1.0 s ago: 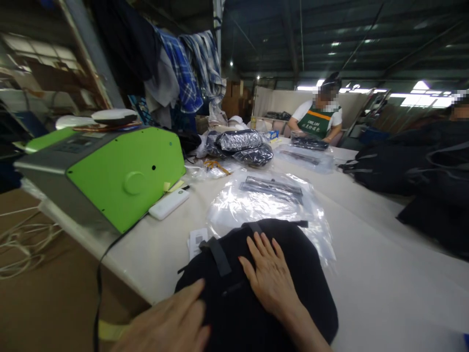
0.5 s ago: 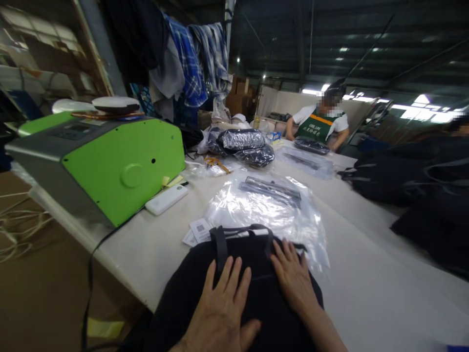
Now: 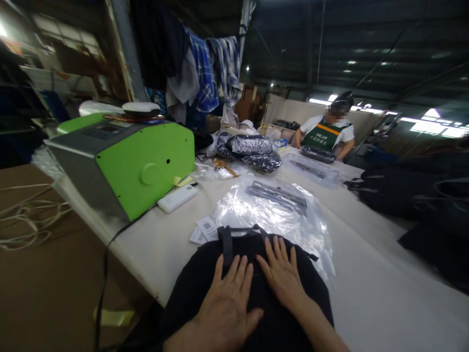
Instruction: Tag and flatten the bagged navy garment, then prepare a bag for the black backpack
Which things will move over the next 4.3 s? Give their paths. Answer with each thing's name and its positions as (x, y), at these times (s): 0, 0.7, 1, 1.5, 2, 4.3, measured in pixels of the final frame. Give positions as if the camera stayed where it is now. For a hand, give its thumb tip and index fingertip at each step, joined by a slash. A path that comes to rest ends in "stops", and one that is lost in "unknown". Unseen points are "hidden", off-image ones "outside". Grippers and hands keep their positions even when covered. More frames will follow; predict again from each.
black backpack: (248, 298) (242, 296) (246, 299) (244, 283) (239, 257) (248, 278)
left hand: (262, 315)/(253, 272) (207, 316)/(209, 273) (204, 315)/(208, 274) (201, 266)/(206, 259) (190, 238)/(194, 231) (246, 299)/(242, 271)

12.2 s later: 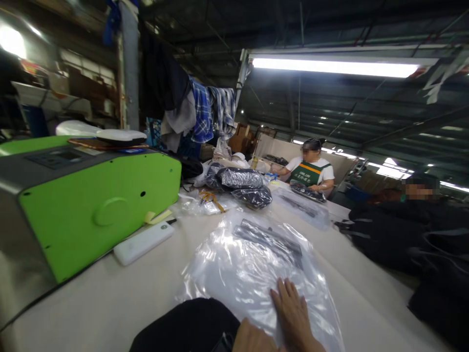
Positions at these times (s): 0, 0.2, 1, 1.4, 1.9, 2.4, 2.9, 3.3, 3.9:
clear plastic bag: (258, 274) (258, 275) (257, 273) (257, 273) (260, 275) (264, 279) (266, 281) (265, 282) (267, 289)
right hand: (276, 296)/(273, 286) (281, 309)/(277, 306) (285, 308)/(287, 323) (286, 327)/(285, 329) (284, 327)/(298, 335) (285, 326)/(298, 348) (294, 342)/outside (296, 351)/outside outside

